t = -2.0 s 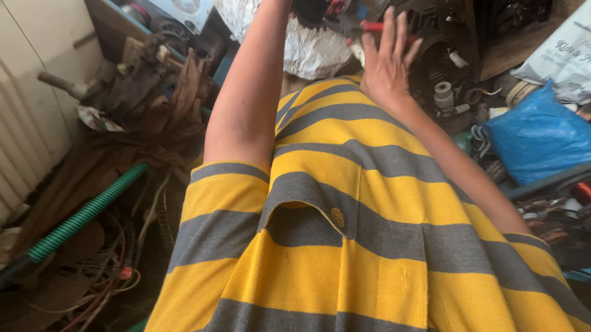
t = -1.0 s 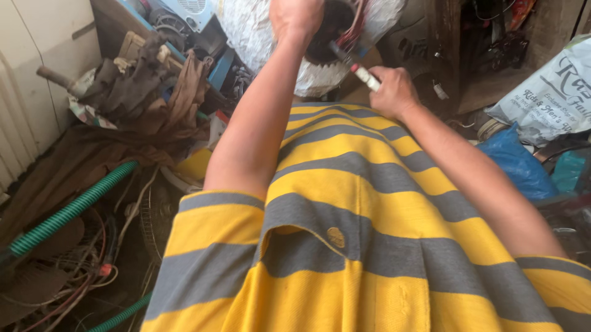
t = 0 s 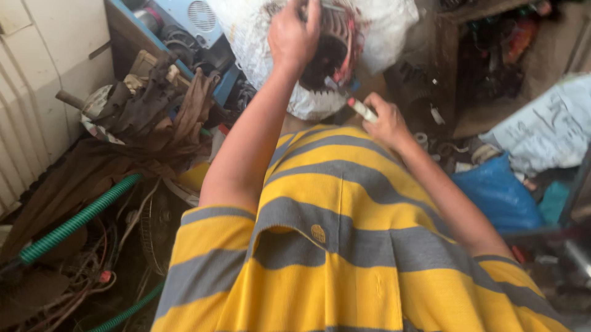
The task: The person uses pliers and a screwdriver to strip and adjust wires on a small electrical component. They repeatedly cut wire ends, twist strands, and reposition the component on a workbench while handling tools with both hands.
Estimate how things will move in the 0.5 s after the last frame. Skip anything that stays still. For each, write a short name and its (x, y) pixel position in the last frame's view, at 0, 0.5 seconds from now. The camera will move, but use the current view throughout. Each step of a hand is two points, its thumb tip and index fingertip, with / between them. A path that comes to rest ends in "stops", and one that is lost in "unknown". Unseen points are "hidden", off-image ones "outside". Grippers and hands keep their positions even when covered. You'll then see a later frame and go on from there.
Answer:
finned electric motor housing: (327, 48) (321, 29)
red and white handled pliers: (356, 104) (353, 91)
reddish copper wire bundle: (347, 61) (348, 28)
left hand: outside/(306, 5) (353, 61)/(340, 54)

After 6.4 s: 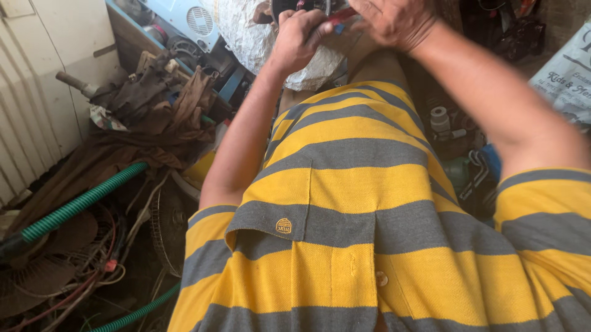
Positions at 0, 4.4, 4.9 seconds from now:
finned electric motor housing: (295, 7) (307, 12) (314, 10)
reddish copper wire bundle: (338, 17) (357, 13) (334, 3)
left hand: (332, 24)/(328, 22) (323, 36)/(320, 11) outside
right hand: (349, 29)/(349, 1) outside unknown

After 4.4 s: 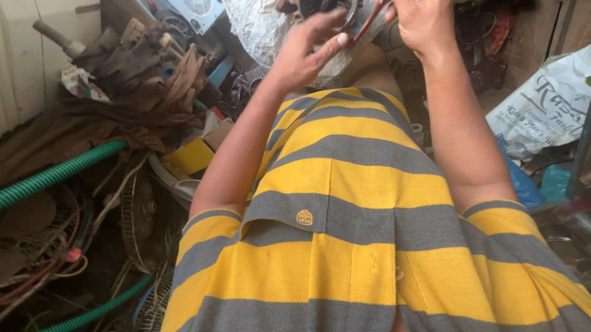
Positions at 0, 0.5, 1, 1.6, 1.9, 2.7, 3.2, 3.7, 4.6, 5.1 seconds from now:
finned electric motor housing: (325, 9) (335, 8) outside stops
reddish copper wire bundle: (369, 20) (350, 6) outside outside (308, 1) (300, 8) outside outside outside outside
left hand: (338, 36)/(337, 11) outside (324, 2)/(329, 11) outside outside outside/(304, 1) outside outside outside outside

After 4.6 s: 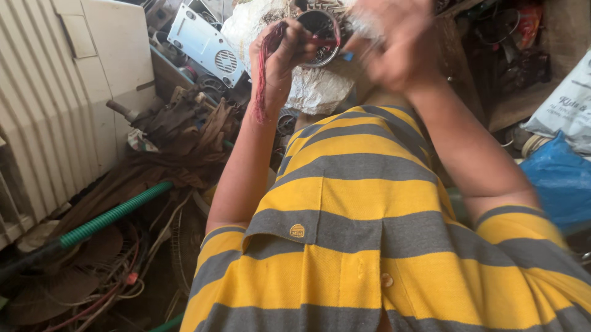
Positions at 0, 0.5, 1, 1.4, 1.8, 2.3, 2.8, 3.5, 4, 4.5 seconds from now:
reddish copper wire bundle: (284, 33) (272, 31) (278, 46) (305, 41) (322, 66) (347, 30) (348, 23) (394, 74) (383, 73) (387, 78)
left hand: (291, 30)/(299, 28) (289, 32)/(295, 29) (304, 43)/(309, 41) (325, 32)/(329, 25) (336, 64)/(341, 60) (329, 54)/(318, 12) (354, 73)/(346, 25) (390, 101)/(380, 88) (375, 96)/(369, 70) (370, 84)/(366, 71)
right hand: (348, 38)/(355, 15) (341, 73)/(335, 50) (343, 58)/(337, 70) (358, 62)/(370, 33) (344, 84)/(342, 70) (353, 65)/(354, 59) (345, 58)/(348, 57) (425, 38)/(417, 61) (374, 84)/(401, 72) (381, 90)/(409, 86)

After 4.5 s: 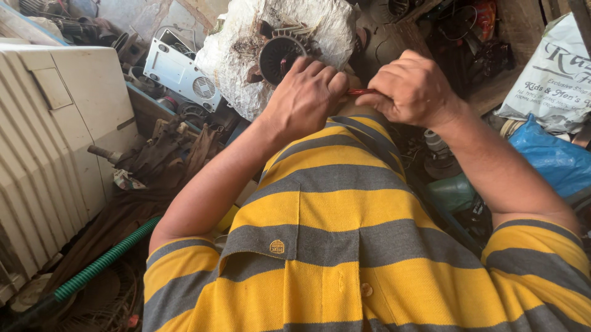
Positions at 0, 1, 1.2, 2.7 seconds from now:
reddish copper wire bundle: (358, 92) (479, 87) (497, 87) hidden
left hand: (343, 99)/(337, 87) (304, 81)/(288, 47) (261, 83)/(247, 68) (311, 92)/(281, 66)
right hand: (354, 104)/(380, 96) (485, 54)/(445, 76) (566, 59)/(524, 72) (517, 20)/(523, 16)

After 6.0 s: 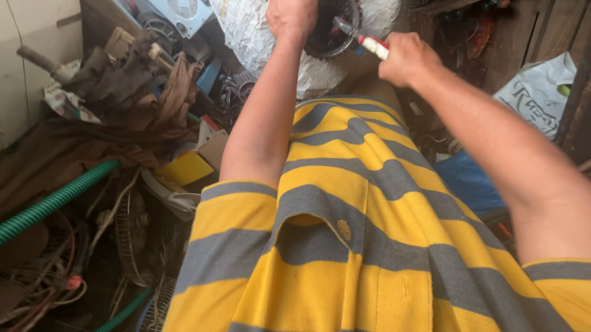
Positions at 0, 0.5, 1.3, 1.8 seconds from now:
finned electric motor housing: hidden (323, 39) (325, 23) hidden
red and white handled pliers: (366, 41) (358, 66) (358, 65) (363, 56)
right hand: (391, 65)/(392, 54) (378, 83)/(380, 72) (365, 94)/(359, 64) (374, 79)/(382, 62)

